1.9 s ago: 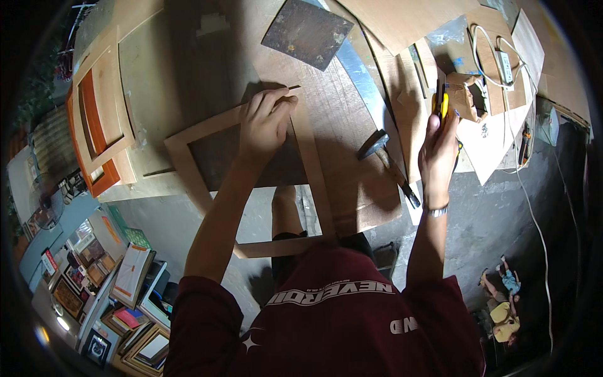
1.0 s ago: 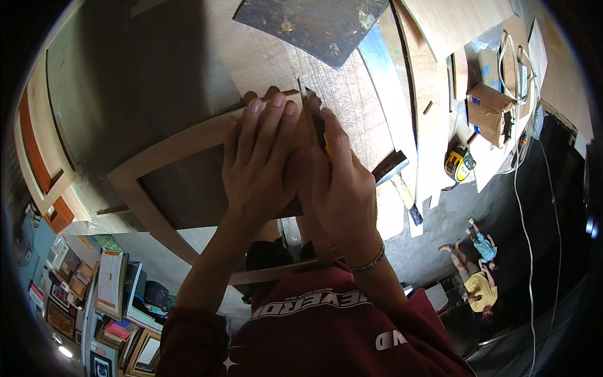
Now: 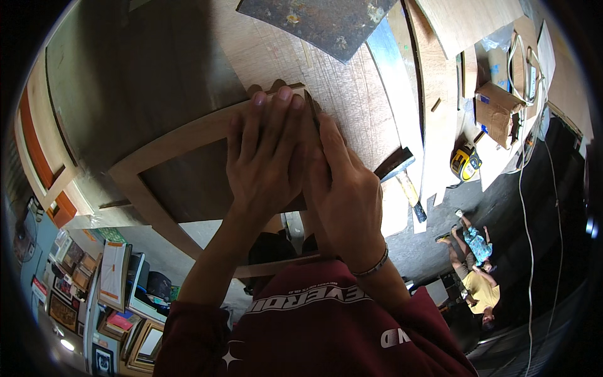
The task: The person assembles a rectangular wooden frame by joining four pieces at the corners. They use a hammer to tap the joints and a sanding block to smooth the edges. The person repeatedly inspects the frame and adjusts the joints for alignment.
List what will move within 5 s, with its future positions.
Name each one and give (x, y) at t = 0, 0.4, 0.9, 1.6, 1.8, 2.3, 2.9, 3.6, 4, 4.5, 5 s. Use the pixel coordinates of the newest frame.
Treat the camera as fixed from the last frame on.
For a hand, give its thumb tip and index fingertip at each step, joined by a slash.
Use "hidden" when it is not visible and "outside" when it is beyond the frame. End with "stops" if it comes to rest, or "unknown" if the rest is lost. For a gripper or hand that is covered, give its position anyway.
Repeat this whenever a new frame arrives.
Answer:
yellow utility knife: (318, 138) (323, 151) (323, 137) (327, 149) (326, 153) (325, 137) (325, 141) (327, 159) (325, 139) (325, 142) (325, 157)
right hand: (318, 156)/(325, 121) (323, 171)/(332, 136) (320, 149)/(326, 113) (323, 161)/(327, 125) (321, 165)/(327, 129) (320, 147)/(326, 111) (320, 149)/(325, 111) (323, 170)/(332, 135) (319, 145)/(326, 110) (316, 147)/(325, 110) (317, 166)/(329, 130)

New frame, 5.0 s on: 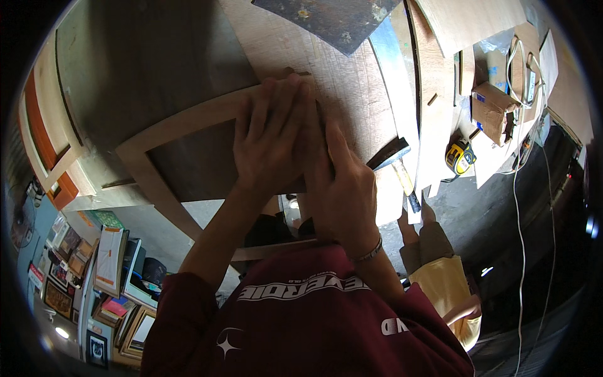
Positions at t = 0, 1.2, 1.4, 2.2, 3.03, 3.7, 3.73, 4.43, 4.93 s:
rectangular plywood frame: (230, 168) (229, 170) (230, 169) (230, 170) (225, 194) outside outside hidden hidden
yellow utility knife: (326, 143) (325, 133) (326, 145) (322, 137) (441, 148) stops
left hand: (306, 125)/(303, 90) (309, 125)/(303, 90) (305, 124)/(301, 91) (304, 125)/(300, 90) (189, 152)/(175, 127) (158, 375)/outside outside unknown
right hand: (318, 151)/(331, 118) (316, 138)/(326, 107) (320, 153)/(330, 121) (318, 144)/(325, 113) (347, 171)/(357, 127) outside outside unknown

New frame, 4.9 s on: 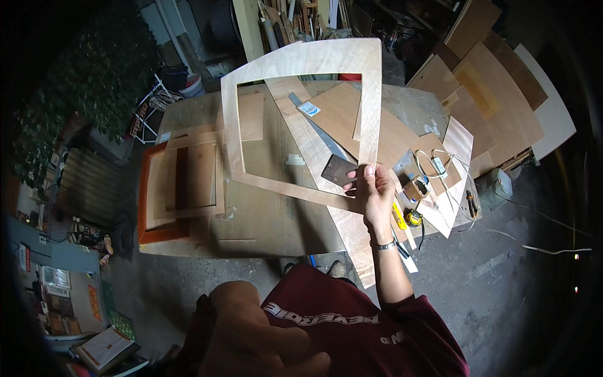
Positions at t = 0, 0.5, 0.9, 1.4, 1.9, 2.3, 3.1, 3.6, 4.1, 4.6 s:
rectangular plywood frame: (301, 127) (273, 118) (262, 160) (246, 202) (235, 223) (239, 233) (255, 220) (258, 220) stops
left hand: outside (316, 191)/(293, 163) (208, 205)/(220, 191) (188, 256)/(194, 242) (182, 285)/(186, 267) (190, 287)/(193, 273) (192, 285)/(201, 272) stops
right hand: (368, 166)/(359, 169) (309, 210)/(317, 193) (315, 221)/(316, 209) (355, 173)/(358, 157) (319, 189)/(317, 196) (321, 199)/(322, 208) (377, 192)/(370, 189) (390, 203)/(382, 195) (391, 201)/(383, 192) (393, 198)/(386, 191)

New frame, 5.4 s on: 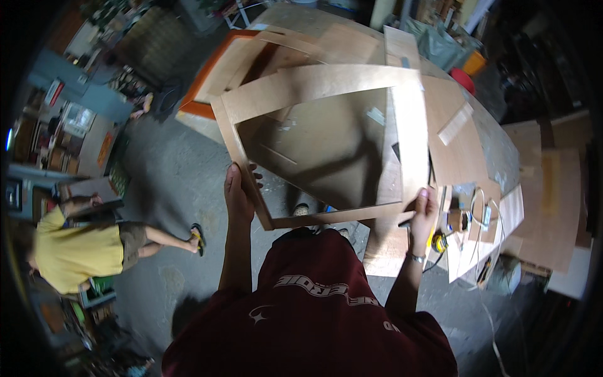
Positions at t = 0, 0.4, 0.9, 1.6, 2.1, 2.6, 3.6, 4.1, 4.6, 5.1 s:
rectangular plywood frame: (325, 149) (308, 146) (259, 151) (223, 156) (236, 136) (336, 149) (327, 156) (354, 149) (360, 149) (364, 150)
dark square metal plate: (398, 152) (398, 152) (413, 152) (361, 142) (335, 123) stops
hammer with black grip: (409, 246) (409, 246) (409, 246) (409, 246) (409, 246) (409, 246) (429, 222) stops
left hand: (234, 166)/(246, 162) (228, 159)/(236, 155) (189, 188)/(198, 182) (162, 206)/(171, 200) (168, 172)/(178, 168) (275, 138)/(282, 138) (272, 158)/(276, 157) (291, 150)/(303, 141) (305, 138)/(324, 132) (306, 141)/(326, 134)
right hand: (422, 193)/(417, 191) (402, 191)/(412, 190) (395, 171)/(418, 151) (349, 160)/(377, 148) (359, 132)/(359, 138) (398, 256)/(398, 260) (420, 230)/(426, 231) (396, 228)/(399, 227) (380, 229)/(381, 227) (378, 228)/(380, 226)

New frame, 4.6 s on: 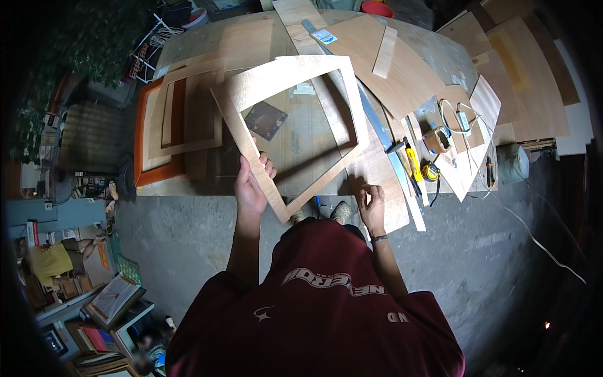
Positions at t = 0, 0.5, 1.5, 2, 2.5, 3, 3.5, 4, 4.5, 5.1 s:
rectangular plywood frame: (294, 134) (297, 132) (342, 121) (379, 131) (385, 135) (389, 137) (390, 137) (381, 133) (355, 122) (351, 121)
left hand: (237, 156)/(254, 139) (239, 158)/(256, 139) (267, 158)/(288, 143) (307, 158)/(321, 148) (313, 166)/(326, 154) (324, 175)/(332, 160) (323, 175)/(330, 160) (315, 169)/(325, 156) (281, 154)/(295, 147) (270, 158)/(290, 159)
right hand: (363, 191)/(364, 188) (361, 191)/(362, 189) (341, 199)/(335, 196) (358, 204)/(354, 200) (359, 204)/(355, 200) (358, 202)/(354, 198) (356, 202)/(352, 197) (354, 201)/(351, 196) (347, 200)/(354, 207) (341, 200)/(339, 202)

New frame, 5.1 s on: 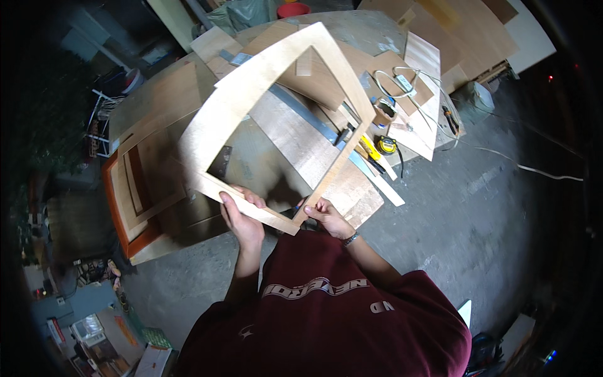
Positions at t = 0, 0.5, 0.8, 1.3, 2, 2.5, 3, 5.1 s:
rectangular plywood frame: (283, 132) (320, 137) (344, 146) (349, 149) (283, 130) (289, 144) (290, 148) (231, 149)
left hand: (218, 196)/(237, 189) (272, 212)/(282, 197) (293, 219)/(297, 205) (294, 226)/(306, 210) (267, 234)/(273, 213) (293, 226)/(284, 208) (299, 226)/(287, 207) (215, 216)/(239, 201)
right hand: (306, 208)/(304, 210) (311, 205)/(304, 200) (313, 206)/(307, 198) (316, 205)/(310, 198) (318, 196)/(313, 199) (339, 186)/(322, 184) (320, 230)/(323, 204) (310, 223)/(305, 213)

